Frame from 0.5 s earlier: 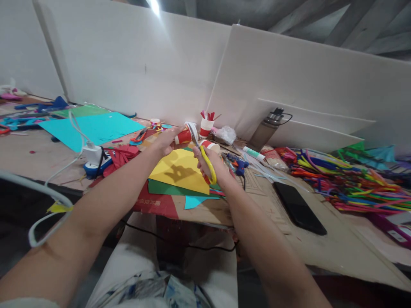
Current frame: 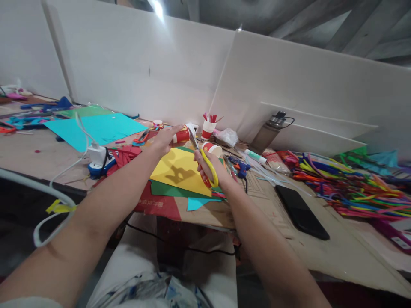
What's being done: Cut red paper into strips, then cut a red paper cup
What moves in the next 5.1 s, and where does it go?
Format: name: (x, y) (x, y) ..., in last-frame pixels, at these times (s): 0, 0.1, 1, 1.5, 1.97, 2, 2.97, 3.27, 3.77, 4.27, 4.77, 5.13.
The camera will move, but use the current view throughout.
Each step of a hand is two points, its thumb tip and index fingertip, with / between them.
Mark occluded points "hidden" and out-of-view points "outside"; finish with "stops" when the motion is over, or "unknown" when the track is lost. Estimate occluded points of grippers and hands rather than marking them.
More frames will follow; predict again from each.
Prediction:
red and white paper cup: (183, 135) (184, 136) (185, 136) (181, 131) (178, 128) (179, 128) (187, 134) stops
left hand: (185, 124)/(183, 129) (187, 125)/(184, 130) (187, 125)/(184, 132) (184, 123)/(181, 125) (181, 122)/(178, 123) (182, 122)/(179, 124) (192, 130)/(190, 129) (194, 131)/(191, 129) (194, 131)/(191, 129) (191, 125)/(190, 131) (193, 129)/(189, 129) (193, 130)/(192, 130)

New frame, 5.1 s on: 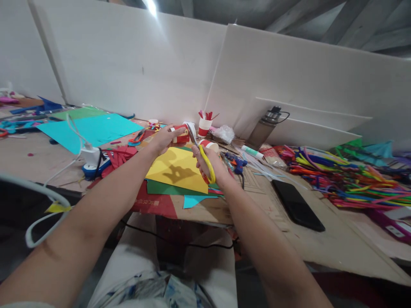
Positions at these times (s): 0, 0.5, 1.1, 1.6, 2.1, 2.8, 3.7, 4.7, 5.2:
left hand: (187, 128)/(187, 128) (183, 123)/(185, 129) (187, 128)/(186, 130) (186, 127)/(186, 129) (185, 126)/(187, 131) (180, 123)/(183, 130) (180, 123)/(182, 129) (180, 124)/(182, 130) (184, 125)/(185, 131)

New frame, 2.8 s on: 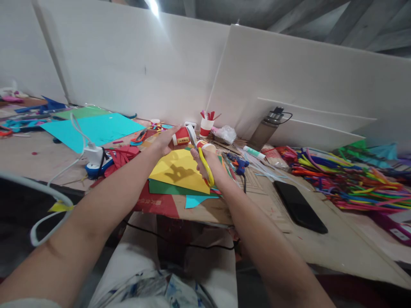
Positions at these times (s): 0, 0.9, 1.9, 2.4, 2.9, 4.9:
red and white paper cup: (208, 148) (208, 148) (208, 148) (205, 149) (194, 152) (149, 137)

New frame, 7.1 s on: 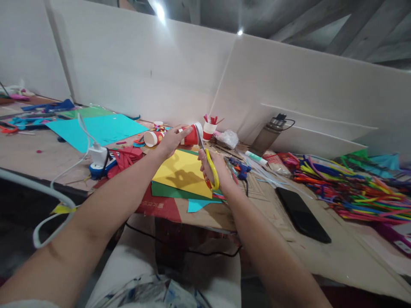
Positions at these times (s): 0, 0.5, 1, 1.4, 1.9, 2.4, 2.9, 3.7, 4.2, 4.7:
yellow-handled scissors: (207, 158) (207, 158) (207, 158) (207, 158) (208, 158) (208, 159) (208, 161) (215, 156) (213, 154) (215, 151)
red and white paper cup: (191, 135) (191, 135) (190, 136) (189, 136) (191, 137) (191, 138) (189, 144) (189, 143) (193, 141) (198, 143)
left hand: (193, 128)/(193, 129) (191, 124)/(193, 129) (193, 126)/(192, 133) (188, 123)/(191, 132) (193, 128)/(193, 134) (195, 131)/(193, 135) (195, 138)/(192, 139) (192, 137)/(193, 140) (196, 140)/(194, 138) (192, 137)/(198, 144)

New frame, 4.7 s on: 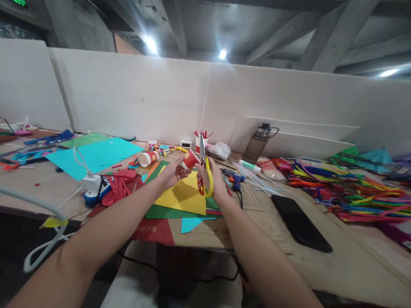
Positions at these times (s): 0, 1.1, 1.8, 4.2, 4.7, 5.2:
yellow-handled scissors: (205, 167) (200, 172) (197, 173) (195, 175) stops
red and white paper cup: (190, 160) (174, 148) (174, 146) (177, 143) stops
left hand: (183, 155)/(190, 161) (174, 146)/(171, 148) (177, 149)/(171, 142) (174, 144)/(170, 138) (174, 144)/(172, 144) (175, 146)/(172, 141)
right hand: (193, 165)/(199, 163) (191, 170)/(193, 168) (188, 172)/(192, 174) (184, 175)/(188, 178) stops

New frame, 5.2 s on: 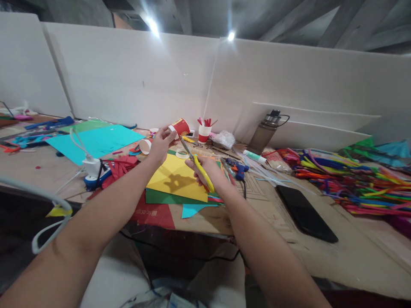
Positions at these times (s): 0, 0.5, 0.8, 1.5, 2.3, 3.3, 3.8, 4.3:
left hand: (176, 131)/(173, 126) (177, 131)/(175, 126) (177, 131)/(175, 126) (177, 131)/(175, 126) (177, 131)/(175, 126) (173, 128)/(174, 137) stops

